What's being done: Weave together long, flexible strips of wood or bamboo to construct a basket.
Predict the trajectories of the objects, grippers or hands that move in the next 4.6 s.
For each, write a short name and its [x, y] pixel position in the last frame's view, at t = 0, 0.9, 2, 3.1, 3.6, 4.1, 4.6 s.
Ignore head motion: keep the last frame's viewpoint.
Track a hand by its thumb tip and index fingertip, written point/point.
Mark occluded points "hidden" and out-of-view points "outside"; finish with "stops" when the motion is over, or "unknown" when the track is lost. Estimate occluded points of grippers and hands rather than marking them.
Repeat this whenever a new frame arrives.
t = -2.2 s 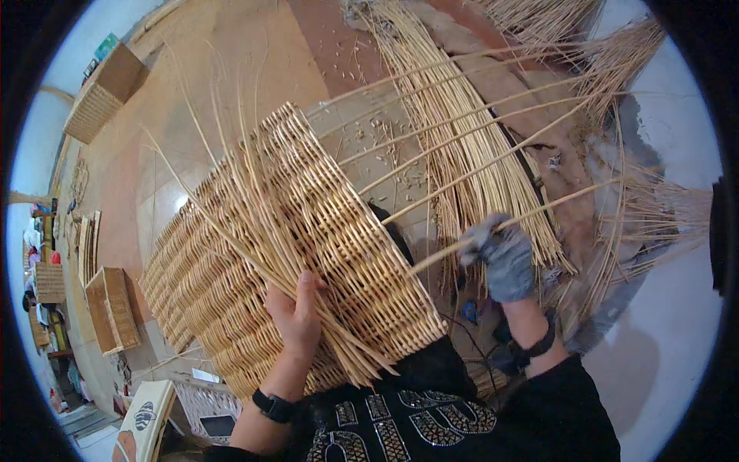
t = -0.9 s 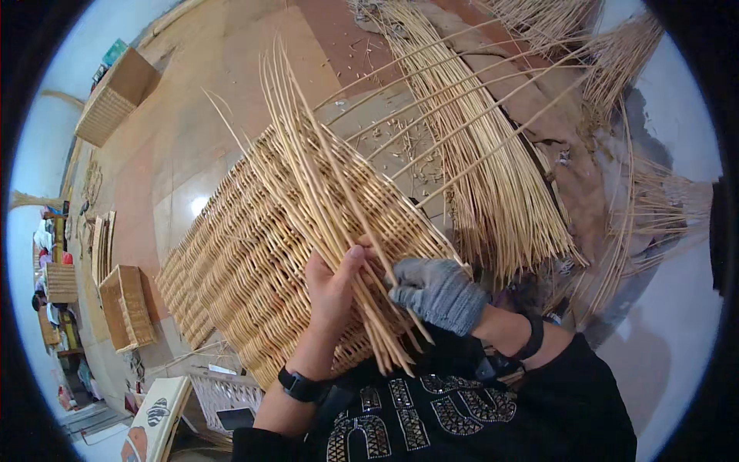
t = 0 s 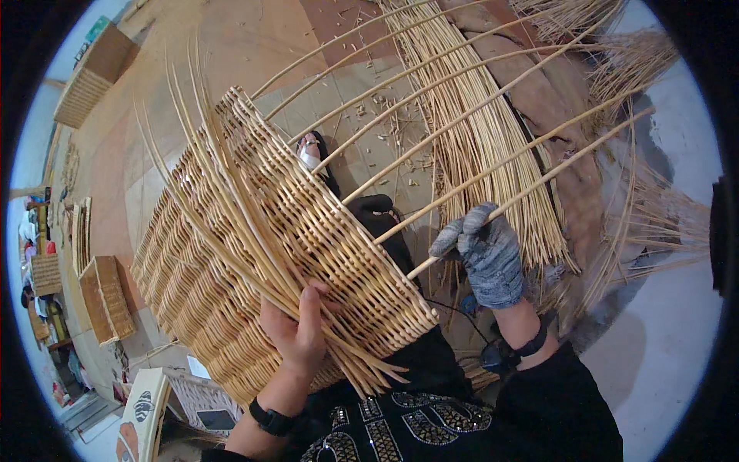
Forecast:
woven wicker panel: [268, 248] [258, 257] [251, 267] [241, 280] [248, 256] [276, 231] [433, 96]
bunch of willow rods: [252, 243] [275, 222] [271, 221] [304, 205] [102, 221] [155, 180] hidden
single willow rod: [514, 156] [478, 104] [450, 98] hidden hidden hidden hidden
single willow rod: [533, 187] [526, 279] [498, 147] [514, 125] hidden hidden hidden
single willow rod: hidden hidden [526, 181] [562, 208] hidden hidden hidden
left hand: [308, 287]/[295, 268] [334, 260]/[328, 248] [393, 310]/[344, 250] [368, 292]/[328, 241] [131, 253]/[115, 227] [172, 213]/[175, 210] unknown
right hand: [458, 239]/[464, 230] [460, 237]/[493, 249] [475, 217]/[480, 206] [463, 273]/[445, 279] [332, 315]/[327, 288] [381, 244]/[374, 227] [593, 49]/[578, 52]

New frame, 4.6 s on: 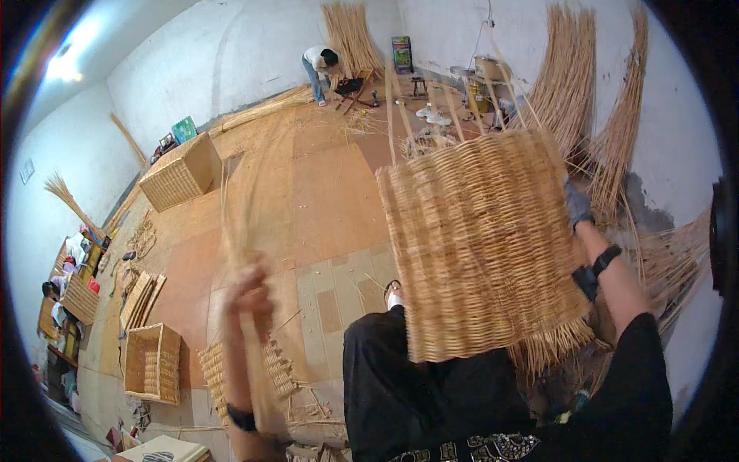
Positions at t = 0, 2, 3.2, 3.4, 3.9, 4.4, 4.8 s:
woven wicker panel: [485, 245] [432, 348] [433, 331] [428, 338] [433, 324] [425, 334] [426, 327]
bunch of willow rods: [242, 254] [419, 235] [424, 242] [417, 243] [450, 228] [418, 239] [421, 238]
single willow rod: hidden [546, 212] [532, 222] [520, 251] [536, 211] [536, 221] [528, 223]
single willow rod: hidden hidden hidden hidden [461, 242] [547, 236] [534, 229]
left hand: [245, 262]/[272, 247] [431, 264]/[411, 273] [440, 262]/[416, 271] [431, 262]/[411, 273] [468, 253]/[460, 255] [425, 249]/[417, 257] [427, 246]/[419, 254]
right hand: [559, 184]/[555, 189] [502, 237]/[500, 243] [513, 231]/[504, 250] [526, 229]/[514, 239] [468, 288]/[463, 297] [517, 256]/[520, 260] [511, 247]/[513, 250]

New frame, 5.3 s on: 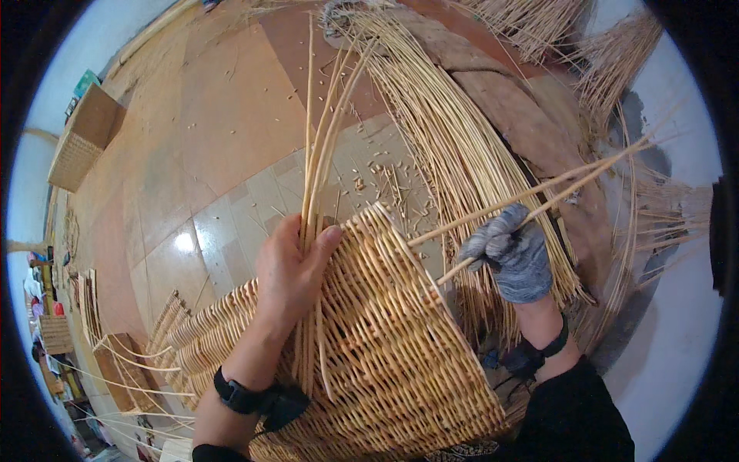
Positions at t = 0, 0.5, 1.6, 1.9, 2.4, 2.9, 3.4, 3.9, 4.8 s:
woven wicker panel: [346, 341] [346, 340] [344, 368] [344, 368] [337, 349] [321, 347] [334, 394] [344, 390] [334, 357]
bunch of willow rods: [314, 196] [315, 201] [217, 268] [164, 321] [239, 281] [247, 272] [242, 290] [280, 283] [290, 263]
single willow rod: [537, 188] [524, 194] [594, 164] [594, 164] [527, 156] [502, 162] [578, 145] [528, 136] [507, 142]
single willow rod: [554, 200] [557, 206] [569, 209] [569, 209] [538, 207] [533, 204] [589, 196] [549, 181] [536, 185]
single willow rod: hidden hidden [540, 359] [605, 276] [566, 208] [538, 215] [577, 295] [561, 215] [551, 222]
single willow rod: hidden hidden hidden hidden hidden hidden hidden [626, 331] [569, 252]
left hand: [331, 231]/[316, 231] [335, 234]/[319, 233] [281, 353]/[291, 333] [278, 368]/[285, 357] [299, 361]/[274, 329] [305, 356]/[283, 329] [316, 367]/[319, 352] [339, 389]/[320, 357] [381, 397]/[348, 356]
right hand: [488, 242]/[487, 235] [558, 207]/[531, 249] [503, 381]/[487, 380] [511, 301]/[514, 297] [488, 265]/[492, 260] [515, 237]/[492, 288] [508, 328]/[495, 345] [549, 373]/[530, 366] [530, 271]/[529, 272]

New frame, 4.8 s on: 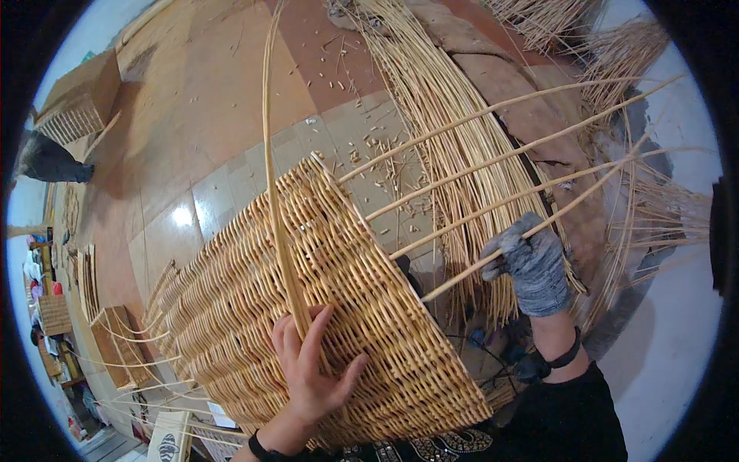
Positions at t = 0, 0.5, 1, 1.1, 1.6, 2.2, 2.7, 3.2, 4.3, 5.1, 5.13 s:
woven wicker panel: [314, 312] [305, 303] [307, 309] [307, 316] [305, 354] [314, 336] [306, 321] [306, 301] [318, 377] [311, 319] [312, 319]
bunch of willow rods: [277, 219] [278, 220] [279, 221] [278, 226] [297, 232] [320, 212] [314, 220] [317, 226] [309, 256] hidden hidden
single willow rod: [485, 110] [465, 117] [467, 112] [478, 108] [539, 120] [499, 117] [471, 119] [441, 123] [512, 112] [413, 107] [413, 108]
single willow rod: [514, 152] [497, 158] [498, 149] [512, 150] [554, 166] [525, 153] [502, 155] [470, 162] [526, 151] [455, 122] [455, 123]
single willow rod: [531, 191] [513, 195] [514, 182] [527, 180] [567, 207] [544, 190] [523, 193] [489, 198] [542, 197] [475, 152] [475, 153]
single willow rod: [548, 222] [542, 214] [536, 226] [544, 265] [578, 265] [554, 240] [538, 243] [524, 248] [555, 240] [504, 190] [503, 190]
single willow rod: hidden hidden hidden hidden [448, 365] [576, 283] [561, 278] [555, 275] [588, 284] [543, 234] [542, 234]
single willow rod: hidden hidden hidden hidden hidden hidden hidden hidden [520, 362] [573, 257] [573, 256]
left hand: [359, 357]/[326, 311] [363, 361]/[324, 312] [348, 346]/[324, 304] [331, 338]/[312, 299] [356, 342]/[339, 296] [397, 382]/[342, 316] [399, 381]/[340, 318] [407, 383]/[349, 321] [377, 376]/[337, 321] [423, 369]/[373, 311] [423, 369]/[373, 311]
right hand: [509, 237]/[509, 240] [506, 230]/[509, 235] [461, 272]/[461, 269] [500, 267]/[488, 264] [439, 387]/[439, 373] [508, 300]/[521, 294] [481, 309]/[493, 298] [566, 259]/[546, 302] [480, 399]/[474, 381] [529, 274]/[536, 268] [533, 270]/[539, 264]

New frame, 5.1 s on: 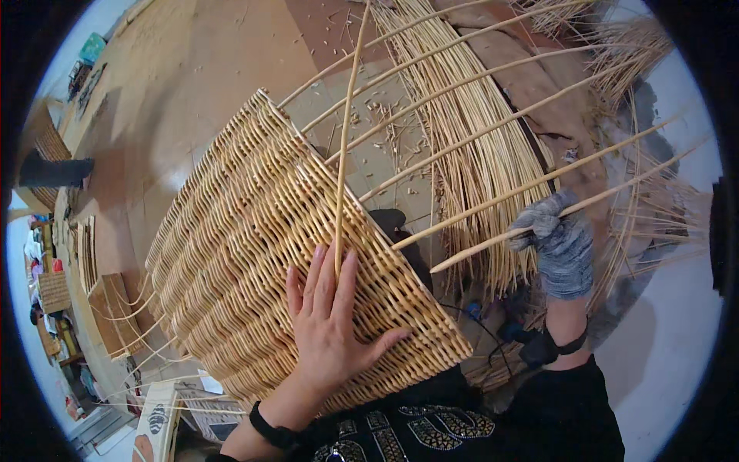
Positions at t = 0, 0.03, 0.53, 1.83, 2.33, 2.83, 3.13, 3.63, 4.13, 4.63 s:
woven wicker panel: [283, 260] [284, 260] [282, 255] [288, 300] [295, 271] [304, 289] [295, 265] [286, 265] [290, 264] [293, 260]
single willow rod: [387, 35] [387, 36] [372, 39] [449, 11] [387, 39] [378, 62] [355, 48] [345, 41] [324, 50] [334, 53]
single willow rod: [433, 52] [433, 53] [426, 51] [479, 38] [416, 55] [427, 78] [376, 60] [368, 55] [361, 55] [360, 62]
single willow rod: [456, 83] [456, 84] [448, 82] [508, 74] [471, 78] [460, 101] [420, 72] [416, 66] [404, 69] [409, 70]
single willow rod: [491, 127] [490, 127] [483, 125] [536, 112] [500, 113] [502, 83] [450, 101] [450, 94] [443, 97] [441, 96]
single willow rod: [537, 181] [537, 181] [529, 178] [563, 165] [536, 165] [530, 119] [496, 137] [496, 132] [495, 133] [485, 133]
single willow rod: [572, 208] [571, 207] [552, 199] [559, 200] [541, 201] [531, 158] [512, 170] [514, 163] [515, 164] [507, 159]
single willow rod: [345, 133] [346, 133] [344, 133] [600, 328] [564, 225] [532, 177] [544, 168] [543, 178] [560, 188] [518, 174]
left hand: [402, 327]/[347, 253] [403, 327]/[347, 253] [401, 322]/[348, 251] [413, 358]/[429, 345] [421, 346]/[353, 263] [417, 314]/[344, 243] [419, 324]/[360, 259] stops
right hand: [522, 223]/[530, 220] [526, 219]/[534, 216] [480, 229]/[486, 224] [516, 354]/[507, 345] [512, 258]/[511, 255] [488, 219]/[474, 210] [561, 165]/[541, 199] [538, 201]/[511, 243] [559, 197]/[535, 234] [513, 195]/[501, 238]

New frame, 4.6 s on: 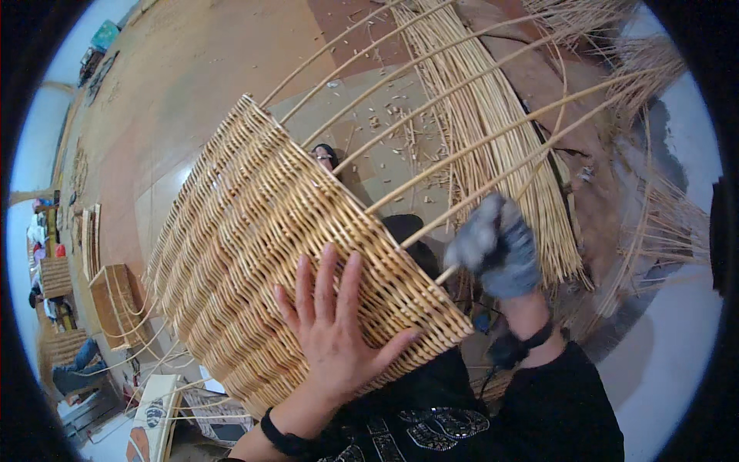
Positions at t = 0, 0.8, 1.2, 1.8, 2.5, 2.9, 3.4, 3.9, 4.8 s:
woven wicker panel: [286, 260] [282, 251] [294, 277] [279, 254] hidden hidden hidden [294, 267] [225, 305]
single willow rod: [335, 40] outside [477, 16] [528, 73] hidden hidden hidden [519, 27] outside
single willow rod: [364, 52] [444, 9] [486, 35] [541, 82] hidden hidden hidden [528, 45] outside
single willow rod: [416, 61] [459, 31] [509, 65] [544, 90] hidden hidden hidden [553, 78] [431, 25]
single willow rod: [450, 91] [478, 61] [518, 98] [519, 92] hidden hidden hidden [572, 104] [503, 66]
single willow rod: [497, 134] [549, 78] [604, 159] [549, 116] hidden hidden hidden [608, 150] [576, 128]
single willow rod: [520, 163] [556, 114] [612, 190] [554, 138] hidden hidden hidden [627, 181] [606, 170]
single willow rod: [531, 179] [575, 144] [619, 218] [563, 169] hidden hidden hidden [643, 213] [625, 216]
small bunch of willow rods: hidden hidden hidden hidden hidden [421, 165] [391, 163] [565, 205] [277, 54]
left hand: [413, 330]/[353, 259] [402, 334]/[345, 261] [394, 332]/[345, 263] [395, 343]/[342, 265] unknown
right hand: [524, 202]/[510, 248] [455, 273]/[458, 272] [501, 244]/[503, 236] [517, 229]/[514, 221] [457, 241]/[458, 233] [446, 245]/[453, 241] [408, 263]/[409, 254] [564, 231]/[559, 213] [301, 324]/[296, 306]

